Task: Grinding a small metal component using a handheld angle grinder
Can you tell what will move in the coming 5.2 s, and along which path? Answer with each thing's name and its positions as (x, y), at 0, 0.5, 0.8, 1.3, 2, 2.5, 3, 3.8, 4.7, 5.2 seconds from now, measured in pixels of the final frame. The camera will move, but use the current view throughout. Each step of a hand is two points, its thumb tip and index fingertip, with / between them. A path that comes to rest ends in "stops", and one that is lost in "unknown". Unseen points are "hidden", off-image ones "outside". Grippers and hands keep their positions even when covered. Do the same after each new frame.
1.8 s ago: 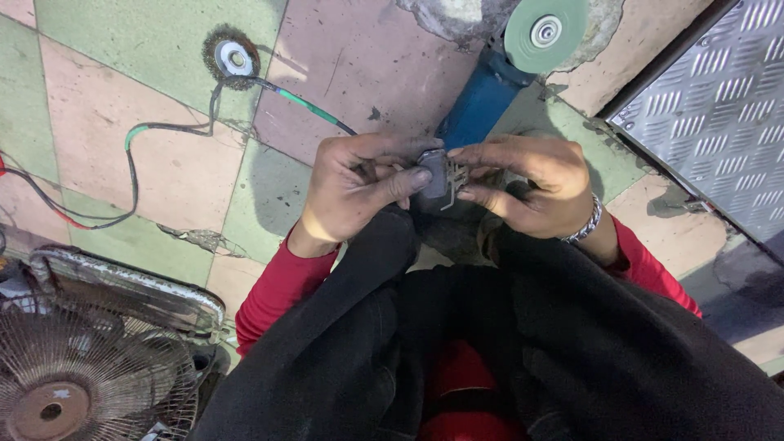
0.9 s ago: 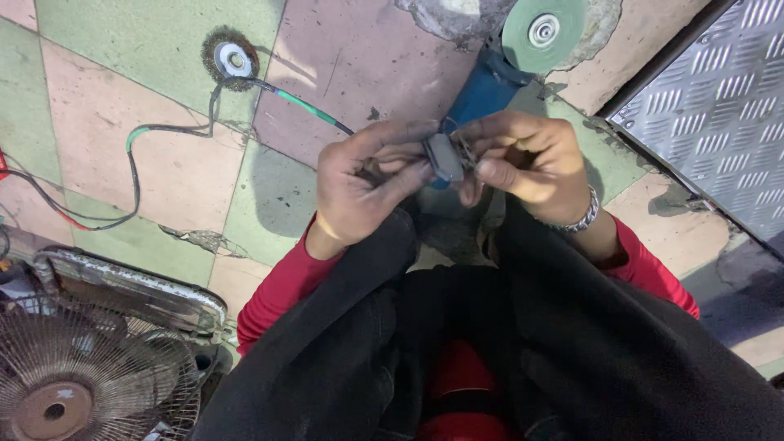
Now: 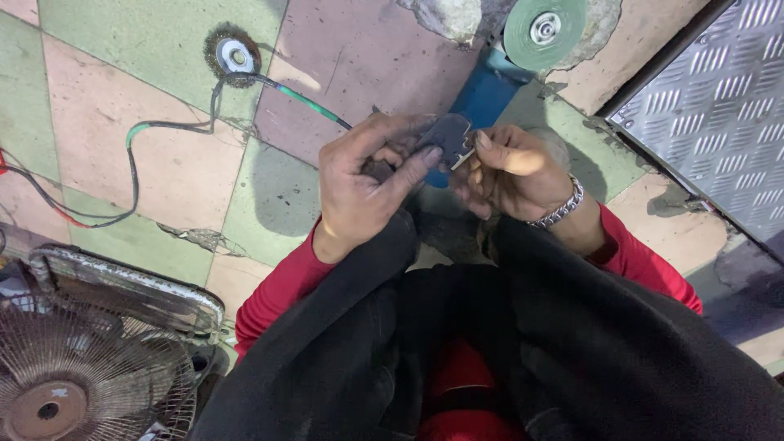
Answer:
left hand: (439, 150)/(426, 121) (439, 153)/(423, 124) (439, 154)/(425, 127) (437, 154)/(422, 129) (439, 153)/(426, 129) (436, 158)/(425, 135) (439, 161)/(429, 135) (442, 157)/(425, 139) (438, 156)/(426, 131) (436, 154)/(422, 126)
right hand: (481, 136)/(472, 160) (483, 135)/(481, 176) (480, 135)/(488, 189) (478, 137)/(479, 181) (479, 145)/(472, 156) (479, 148)/(486, 180) (477, 147)/(474, 168) (479, 142)/(475, 169) (479, 145)/(480, 166) (478, 142)/(485, 170)

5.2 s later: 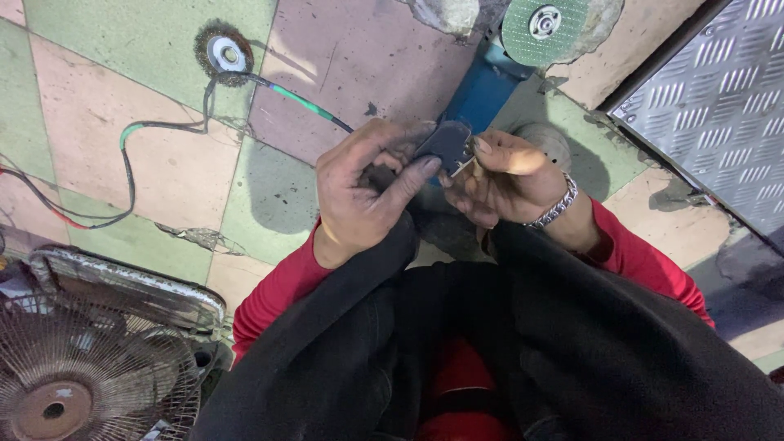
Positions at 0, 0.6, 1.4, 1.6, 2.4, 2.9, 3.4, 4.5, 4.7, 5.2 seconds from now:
dark flat metal brake pad: (445, 145) (443, 143) (433, 128) (437, 116) (421, 119) (430, 135) (370, 81) (372, 99) (375, 99) (380, 102)
small metal clip with pin: (463, 162) (463, 160) (551, 142) (572, 120) (573, 104) stops
blue angle grinder with green disc: (499, 71) (499, 71) (499, 71) (499, 71) (513, 77) (554, 101) (553, 134) (434, 161) (434, 159) (438, 153)
left hand: (436, 155)/(421, 126) (407, 144)/(421, 130) (420, 141)/(419, 117) (423, 125)/(404, 86) (465, 171)/(424, 132) (449, 213)/(441, 139) (363, 106)/(372, 96) (360, 103)/(356, 92) (365, 105)/(358, 93) (367, 106)/(361, 93)
right hand: (479, 141)/(486, 170) (480, 136)/(475, 162) (557, 146)/(566, 133) (574, 131)/(594, 114) (464, 95)/(489, 61) (472, 96)/(475, 65) (505, 158)/(518, 114) (476, 188)/(491, 146) stops

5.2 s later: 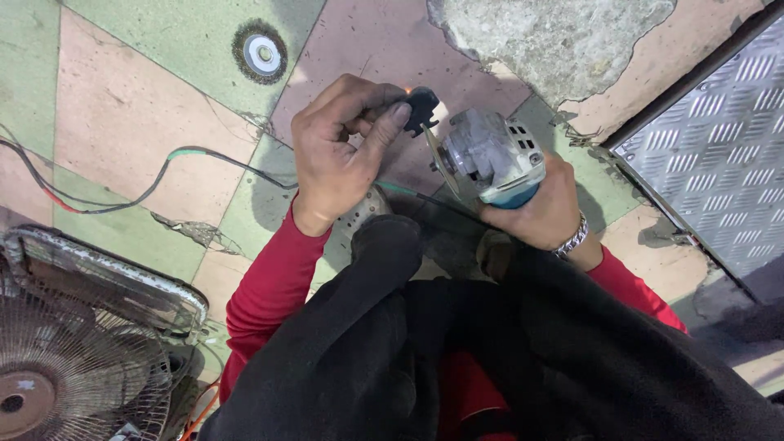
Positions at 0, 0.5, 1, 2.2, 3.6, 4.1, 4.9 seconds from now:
right hand: (487, 207)/(505, 167) (481, 205)/(493, 162) (478, 203)/(493, 153) (468, 204)/(498, 159) (471, 201)/(497, 161) (469, 200)/(494, 159) (467, 194)/(496, 163)

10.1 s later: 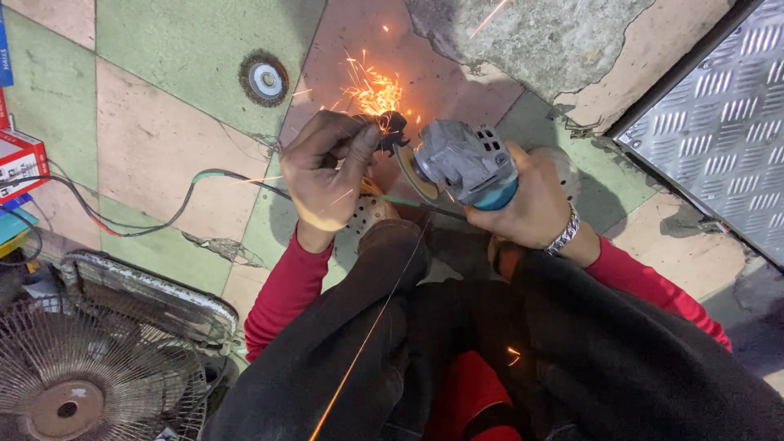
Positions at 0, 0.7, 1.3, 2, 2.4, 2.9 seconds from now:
left hand: (373, 123)/(370, 128) (374, 125)/(370, 119) (371, 124)/(370, 120) (356, 114)/(360, 113) (361, 117)/(363, 115) (376, 119)/(374, 112)

